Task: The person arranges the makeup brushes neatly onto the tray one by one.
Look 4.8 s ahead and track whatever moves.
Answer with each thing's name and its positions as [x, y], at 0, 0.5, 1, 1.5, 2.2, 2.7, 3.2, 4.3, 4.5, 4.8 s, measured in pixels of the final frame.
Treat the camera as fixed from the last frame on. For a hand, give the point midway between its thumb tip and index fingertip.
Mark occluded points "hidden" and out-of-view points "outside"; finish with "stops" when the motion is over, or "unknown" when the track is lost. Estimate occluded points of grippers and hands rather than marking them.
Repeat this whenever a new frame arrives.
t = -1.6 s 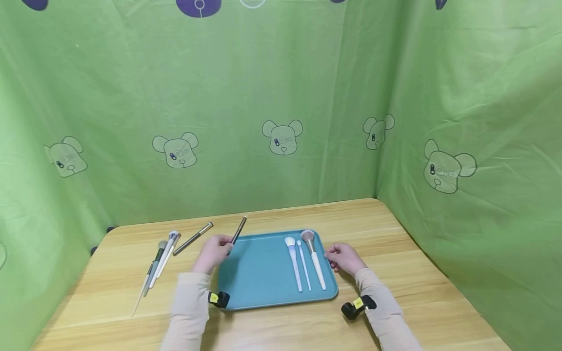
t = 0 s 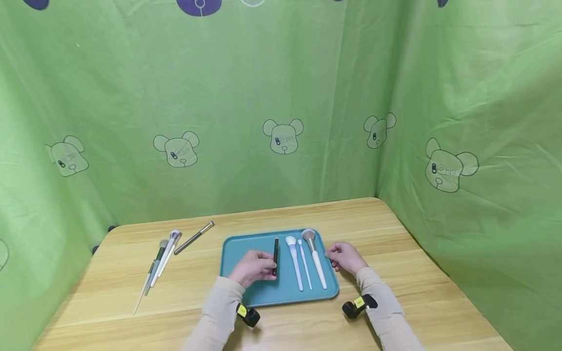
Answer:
short black makeup brush: [276, 256] [281, 266] [284, 266] stops
left hand: [289, 261] [295, 269] [300, 270] [302, 272] [302, 274] [302, 273] stops

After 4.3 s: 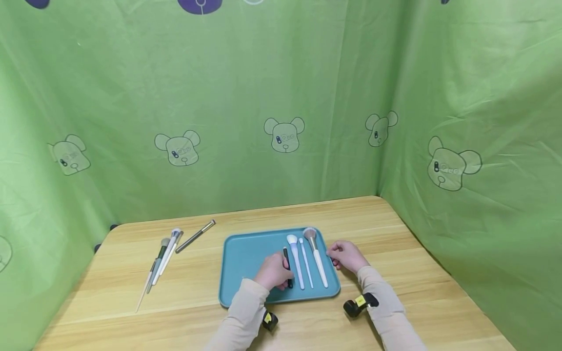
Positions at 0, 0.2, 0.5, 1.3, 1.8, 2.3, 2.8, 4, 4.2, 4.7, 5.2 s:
left hand: [303, 270] [303, 270] [302, 268] [283, 254] [254, 243] [235, 235] [220, 232] [214, 235] [214, 236] [215, 239] [220, 239]

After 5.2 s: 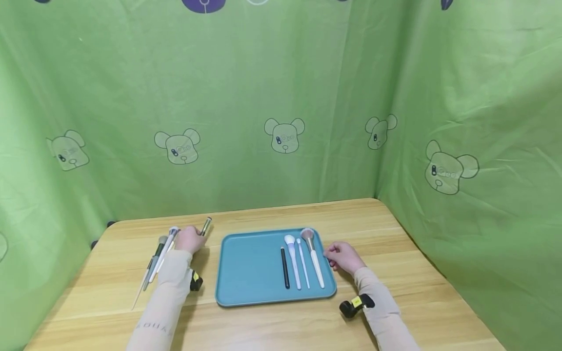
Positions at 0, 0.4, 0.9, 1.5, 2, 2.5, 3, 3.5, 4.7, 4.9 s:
black makeup brush with gold ferrule: [202, 239] [213, 240] [235, 247] [258, 255] [269, 259] [273, 262] stops
left hand: [218, 238] [231, 238] [251, 243] [273, 248] [284, 251] [286, 253] stops

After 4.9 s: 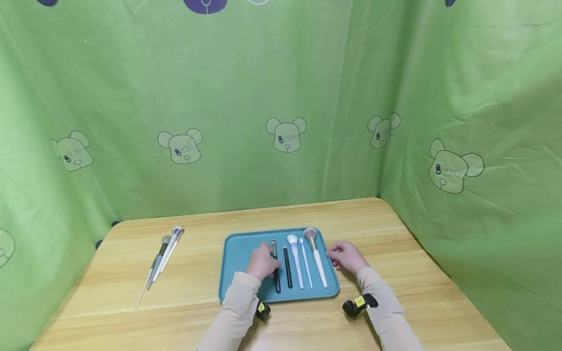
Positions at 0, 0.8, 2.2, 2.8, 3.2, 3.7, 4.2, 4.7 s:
slim white makeup brush with small brown tip: [169, 255] [169, 255] [169, 255] [169, 255] [169, 255] [169, 255] [172, 250] [181, 252]
left hand: [290, 257] [290, 256] [270, 244] [228, 238] [204, 239] [191, 244] [188, 247] [195, 247]

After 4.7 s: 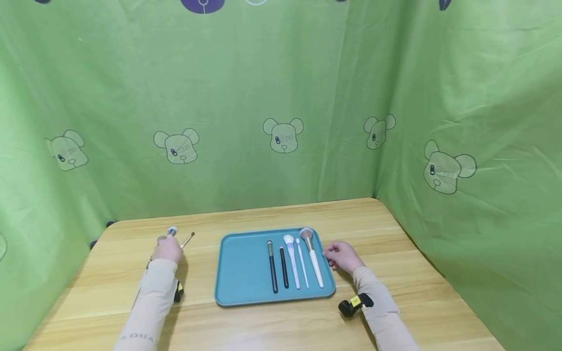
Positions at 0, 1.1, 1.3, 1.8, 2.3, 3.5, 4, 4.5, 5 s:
slim white makeup brush with small brown tip: [177, 253] [210, 250] [219, 249] [245, 256] [259, 262] [261, 268] stops
left hand: [191, 248] [227, 248] [237, 247] [260, 254] [273, 258] [274, 265] stops

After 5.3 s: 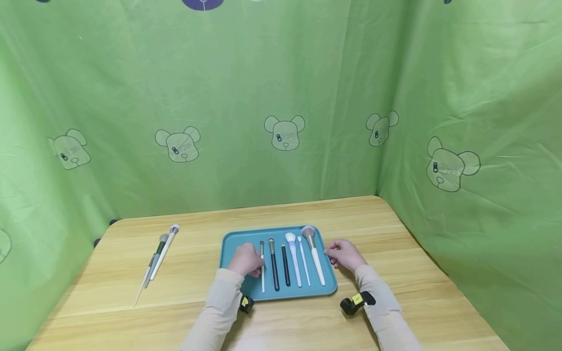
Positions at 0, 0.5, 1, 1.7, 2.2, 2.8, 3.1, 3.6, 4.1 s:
white makeup brush with purple and white bristles: [164, 252] [164, 252] [164, 252] [164, 252] [164, 250] [170, 252] [173, 255] [184, 254] [212, 248]
left hand: [273, 262] [264, 252] [236, 240] [188, 244] [182, 249] [184, 253] [186, 260] [198, 261] [228, 254]

